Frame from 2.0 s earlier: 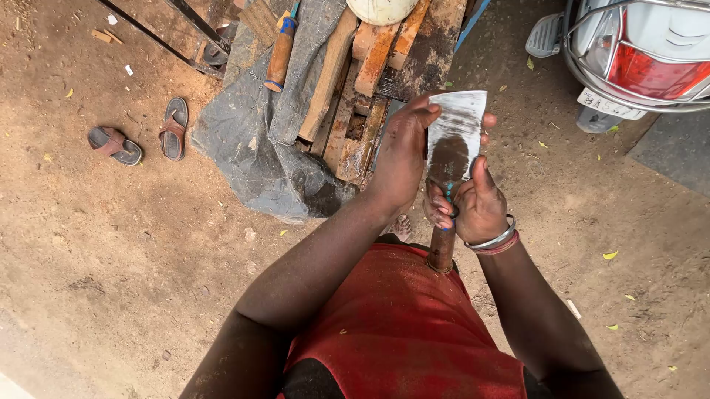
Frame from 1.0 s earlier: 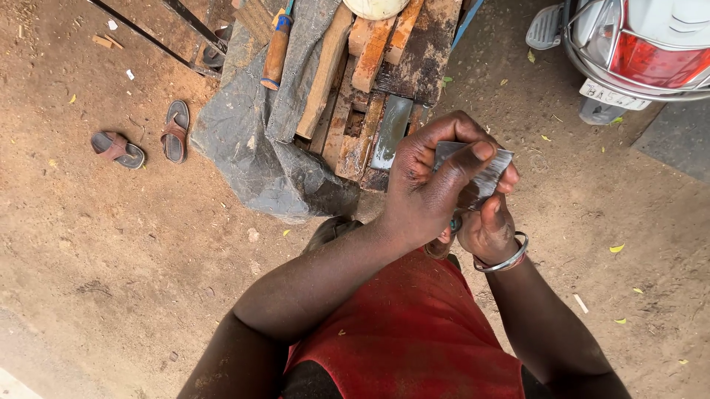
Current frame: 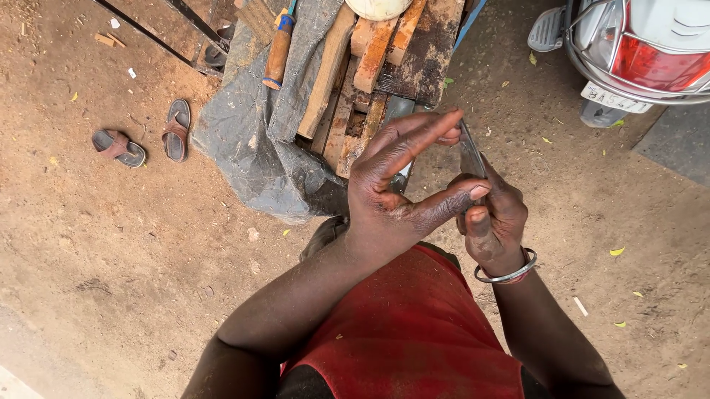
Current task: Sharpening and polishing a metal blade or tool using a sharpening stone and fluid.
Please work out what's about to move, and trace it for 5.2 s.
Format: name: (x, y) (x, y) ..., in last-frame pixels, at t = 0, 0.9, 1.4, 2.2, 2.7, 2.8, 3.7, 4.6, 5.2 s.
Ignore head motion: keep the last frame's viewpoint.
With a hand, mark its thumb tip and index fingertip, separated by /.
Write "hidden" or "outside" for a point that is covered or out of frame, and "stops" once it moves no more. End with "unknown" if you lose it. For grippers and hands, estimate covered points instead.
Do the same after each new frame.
wide chisel with wooden handle: (475, 183) (443, 164) (439, 187) (437, 172) (439, 182) (438, 159) (442, 177) (444, 141) (443, 163)
left hand: (480, 197)/(451, 123) (464, 235)/(463, 217) (457, 206)/(468, 154) (435, 187)/(440, 159) (427, 179)/(432, 168) (429, 166)/(435, 150) (435, 169)/(436, 158) (435, 150)/(445, 129) (435, 159)/(440, 146)
right hand: (475, 217)/(463, 154) (453, 171)/(439, 156) (433, 169)/(426, 167) (439, 182)/(429, 176) (441, 187)/(431, 183) (440, 172)/(432, 169) (444, 175)/(441, 175) (448, 152)/(450, 155) (447, 166)/(438, 163)

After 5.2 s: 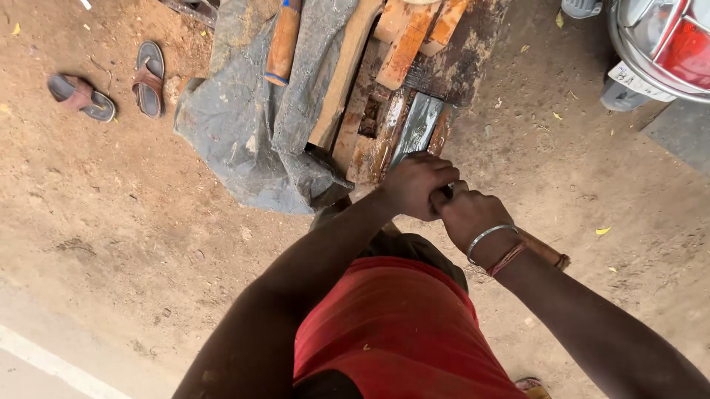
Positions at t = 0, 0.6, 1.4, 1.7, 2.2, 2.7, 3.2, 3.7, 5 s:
wide chisel with wooden handle: (455, 199) (459, 178) (453, 210) (470, 150) (465, 155) (471, 161) (456, 191) (439, 172) (447, 187)
left hand: (446, 194)/(453, 180) (454, 178)/(457, 167) (448, 200)/(453, 187) (460, 162)/(469, 136) (455, 168)/(462, 147) (458, 175)/(464, 154) (396, 205)/(395, 159) (404, 207)/(397, 153) (421, 226)/(406, 162)
right hand: (459, 205)/(448, 196) (462, 190)/(456, 186) (456, 209)/(450, 204) (466, 162)/(461, 156) (460, 168)/(455, 162) (464, 180)/(459, 172) (455, 191)/(456, 203) (436, 169)/(451, 172) (424, 194)/(425, 165)

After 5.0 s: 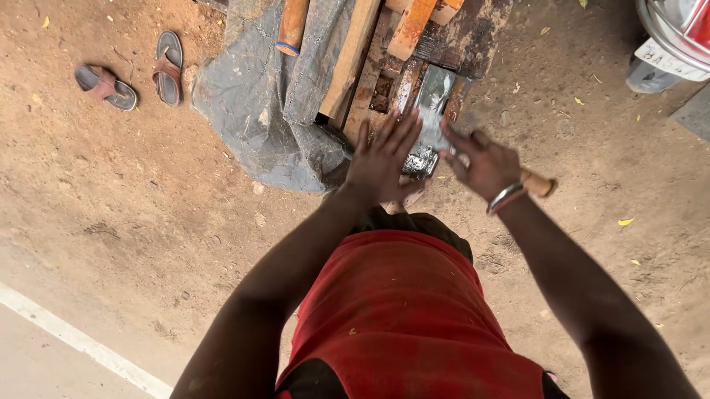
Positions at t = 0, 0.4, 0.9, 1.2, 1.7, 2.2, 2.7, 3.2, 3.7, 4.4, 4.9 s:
wide chisel with wooden handle: (464, 146) (445, 172) (446, 135) (438, 142) (439, 159) (440, 152) (460, 156) (470, 145) (468, 130) (445, 163) (438, 164)
left hand: (434, 187)/(420, 120) (417, 207)/(397, 146) (428, 165)/(401, 98) (420, 176)/(394, 106) (419, 194)/(394, 124) (421, 193)/(395, 119) (433, 201)/(410, 129) (432, 179)/(424, 106) (439, 160)/(429, 88) (420, 189)/(402, 118) (418, 189)/(395, 120)
right hand: (440, 155)/(442, 125) (422, 182)/(420, 152) (417, 144)/(417, 104) (407, 152)/(410, 113) (409, 156)/(410, 116) (413, 161)/(412, 123) (433, 161)/(432, 127) (441, 149)/(443, 114) (443, 132)/(444, 98) (418, 159)/(420, 120) (413, 164)/(411, 124)

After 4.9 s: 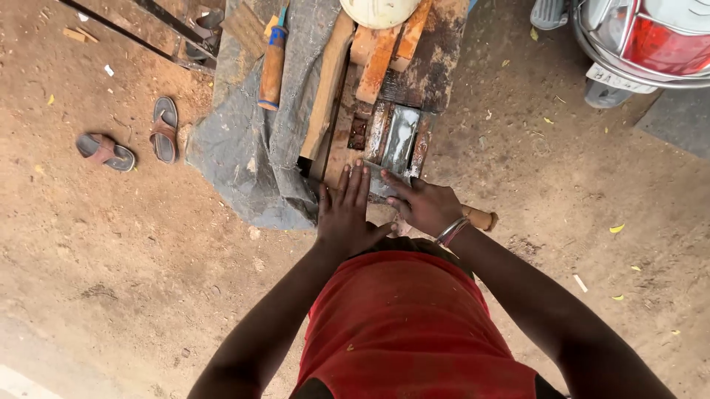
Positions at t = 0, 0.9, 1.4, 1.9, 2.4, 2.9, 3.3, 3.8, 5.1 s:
wide chisel with wooden handle: (410, 194) (424, 203) (433, 199) (444, 186) (453, 220) (445, 266) (446, 279) (445, 266) outside
left hand: (396, 218)/(368, 161) (401, 233)/(380, 174) (401, 220)/(389, 172) (417, 210)/(402, 156) (382, 212)/(365, 164) (426, 224)/(442, 208) (416, 239)/(429, 232) (380, 223)/(416, 224) (274, 180)/(289, 173)
right hand: (389, 196)/(383, 163) (406, 206)/(398, 174) (414, 205)/(409, 177) (422, 187)/(420, 158) (433, 234)/(432, 195) (478, 242)/(443, 267) (476, 270)/(437, 269) (470, 275)/(434, 260) outside

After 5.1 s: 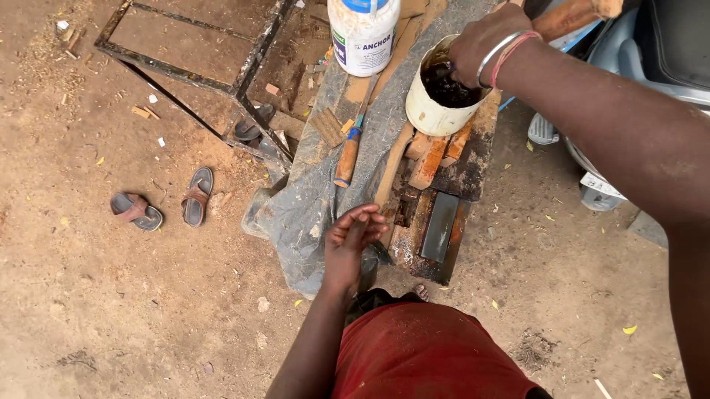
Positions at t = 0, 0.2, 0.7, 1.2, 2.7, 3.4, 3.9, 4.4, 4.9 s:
wide chisel with wooden handle: (494, 53) (549, 58) (604, 295) (586, 282) (535, 322) (485, 308) (477, 330) (445, 284) (510, 311)
left hand: (364, 215)/(376, 211) (423, 143)/(431, 137) (443, 104)/(444, 100) (452, 73)/(450, 66) unknown
right hand: (469, 81)/(481, 71) (513, 69)/(545, 73) (590, 291)/(579, 301) (570, 282)/(564, 280) (525, 313)/(532, 324) (471, 307)/(481, 258) (474, 340)/(461, 299) (439, 273)/(447, 298) (514, 304)/(500, 315)

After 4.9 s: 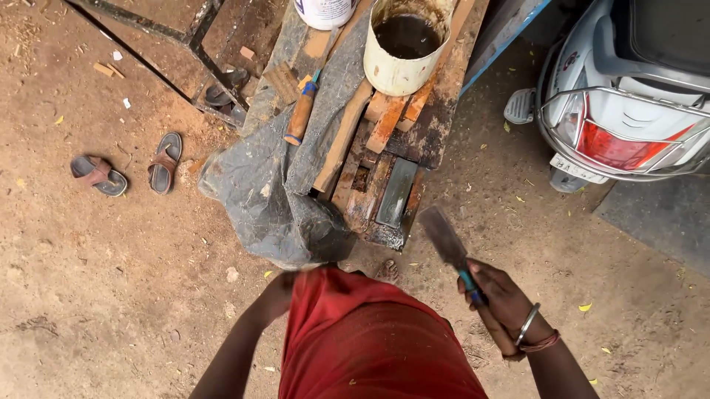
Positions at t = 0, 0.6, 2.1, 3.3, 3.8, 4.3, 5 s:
wide chisel with wooden handle: (464, 273) (459, 25) outside stops
narrow chisel with orange handle and blue bands: (308, 94) (308, 94) (462, 38) (451, 37) (457, 31) (451, 47) (441, 49)
left hand: (302, 296)/(307, 291) (270, 181)/(277, 178) (265, 157)/(266, 140) (292, 167)/(296, 151) outside unknown
right hand: (471, 269)/(459, 280) (473, 47)/(470, 24) (450, 29)/(446, 26) (437, 26)/(445, 29) (447, 49)/(448, 31) (445, 51)/(455, 40) (427, 43)/(433, 48)

